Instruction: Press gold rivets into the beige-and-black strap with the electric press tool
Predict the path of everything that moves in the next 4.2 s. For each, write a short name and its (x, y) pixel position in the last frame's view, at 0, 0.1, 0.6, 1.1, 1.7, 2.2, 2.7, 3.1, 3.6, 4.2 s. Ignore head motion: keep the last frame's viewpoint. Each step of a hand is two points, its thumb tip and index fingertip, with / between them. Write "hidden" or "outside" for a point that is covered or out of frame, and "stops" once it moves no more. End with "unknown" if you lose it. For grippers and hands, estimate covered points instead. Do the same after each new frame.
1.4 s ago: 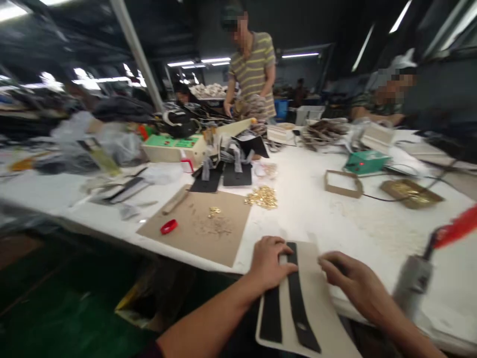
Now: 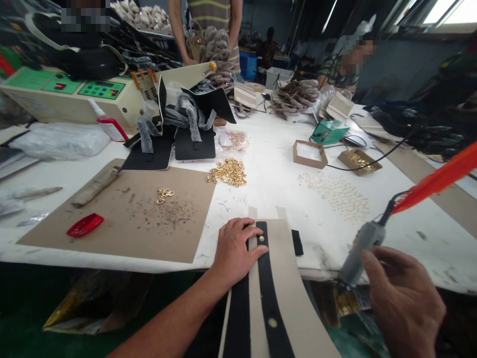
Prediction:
beige-and-black panel with strap: (271, 296) (272, 295) (272, 295) (271, 291) (271, 290) (269, 282) (269, 287) (274, 291) (280, 256) (294, 271)
gray electric press tool: (362, 252) (362, 252) (375, 222) (301, 200) (296, 202) (285, 197) (295, 204) (360, 252) (362, 255) (423, 280)
left hand: (264, 248)/(263, 235) (264, 247)/(263, 235) (265, 248)/(263, 235) (266, 248)/(263, 235) (267, 248)/(263, 235) (266, 245)/(262, 235) (266, 249)/(263, 236) (247, 244)/(255, 235) (263, 274)/(261, 255) (280, 249)/(269, 224)
right hand: (355, 249)/(366, 247) (366, 252)/(386, 249) (353, 225)/(345, 202) (269, 206)/(272, 214) (261, 214)/(267, 221) (254, 217)/(264, 222) (267, 213)/(269, 218) (341, 245)/(337, 241) (344, 261)/(342, 248) (413, 315)/(378, 257)

